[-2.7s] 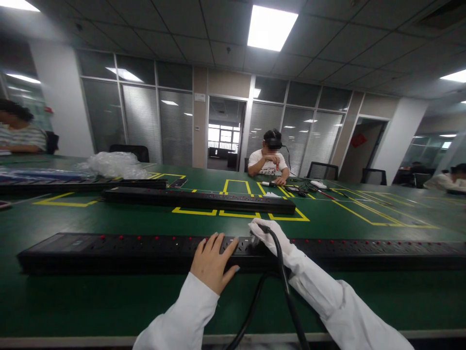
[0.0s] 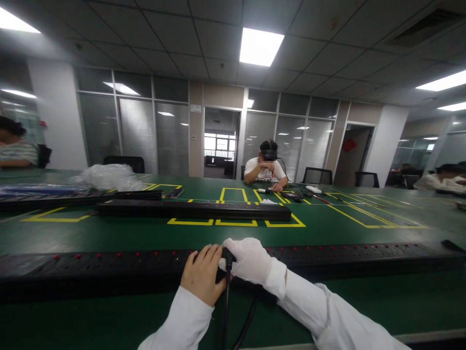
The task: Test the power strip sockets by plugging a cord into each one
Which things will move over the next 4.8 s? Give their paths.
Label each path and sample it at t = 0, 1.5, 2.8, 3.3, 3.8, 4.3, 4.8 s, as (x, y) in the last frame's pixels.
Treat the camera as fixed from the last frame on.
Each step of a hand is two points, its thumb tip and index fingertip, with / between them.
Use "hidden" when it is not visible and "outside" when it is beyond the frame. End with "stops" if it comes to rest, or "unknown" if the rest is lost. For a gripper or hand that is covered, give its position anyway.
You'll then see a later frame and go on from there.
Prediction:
right hand: (222, 260)/(228, 250) (222, 254)/(229, 250) (222, 250)/(230, 249) (223, 251)/(230, 249) (221, 250)/(227, 245) (219, 254)/(229, 248) (221, 250)/(229, 246)

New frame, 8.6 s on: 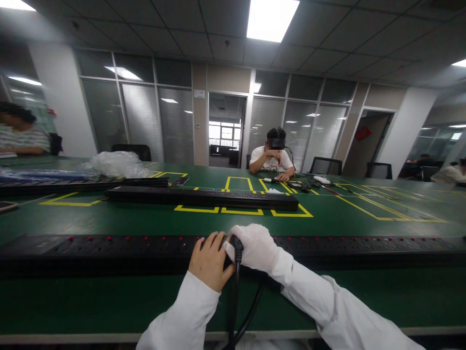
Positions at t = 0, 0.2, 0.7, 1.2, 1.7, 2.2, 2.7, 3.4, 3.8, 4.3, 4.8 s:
black power cord with plug: (237, 245) (237, 244) (238, 244) (237, 244) (243, 242) (249, 239) (254, 237) (254, 243) (253, 247) (251, 246) (231, 245)
long black power strip with red lights: (241, 255) (241, 255) (241, 255) (240, 254) (240, 255) (240, 254) (240, 255) (241, 254) (242, 254) (240, 254) (221, 254)
left hand: (229, 256)/(232, 235) (231, 256)/(232, 236) (229, 257)/(233, 237) (230, 256)/(231, 240) (233, 256)/(233, 239) (235, 256)/(234, 239) (236, 256)/(235, 237) (236, 256)/(235, 237) (236, 256)/(235, 237) (241, 258)/(234, 236) (225, 257)/(226, 232)
right hand: (227, 244)/(236, 238) (227, 243)/(235, 236) (227, 244)/(235, 237) (227, 244)/(233, 236) (233, 243)/(238, 235) (238, 238)/(241, 235) (242, 235)/(245, 237) (245, 241)/(249, 235) (246, 244)/(250, 236) (243, 241)/(250, 236) (223, 244)/(232, 234)

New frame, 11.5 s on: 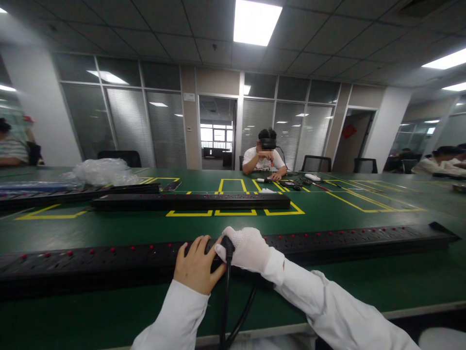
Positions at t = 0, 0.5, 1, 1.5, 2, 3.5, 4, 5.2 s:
black power cord with plug: (228, 246) (229, 245) (228, 248) (229, 243) (228, 249) (232, 245) (254, 228) (244, 246)
left hand: (220, 258)/(222, 239) (220, 257)/(222, 240) (219, 258)/(222, 242) (219, 257)/(221, 247) (218, 258)/(222, 243) (221, 258)/(223, 241) (224, 259)/(224, 239) (239, 262)/(236, 238)
right hand: (220, 245)/(228, 237) (222, 244)/(227, 237) (219, 248)/(229, 241) (220, 245)/(228, 236) (217, 253)/(227, 240) (221, 247)/(227, 236) (239, 222)/(240, 232) (237, 245)/(239, 240)

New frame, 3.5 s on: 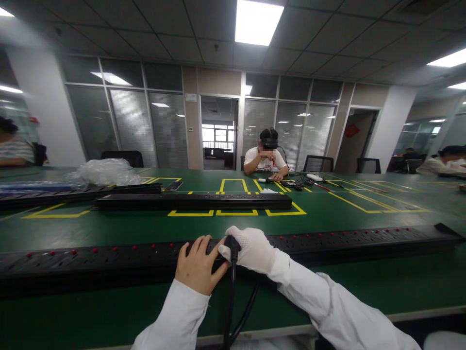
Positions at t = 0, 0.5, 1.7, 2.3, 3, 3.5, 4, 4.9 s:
black power cord with plug: (233, 245) (255, 228) (245, 246) stops
left hand: (222, 258)/(224, 240) (225, 258)/(226, 239) (240, 262)/(237, 238) stops
right hand: (222, 247)/(228, 235) (240, 222)/(241, 232) (238, 245)/(240, 240) (237, 243)/(241, 240) (237, 240)/(244, 240) stops

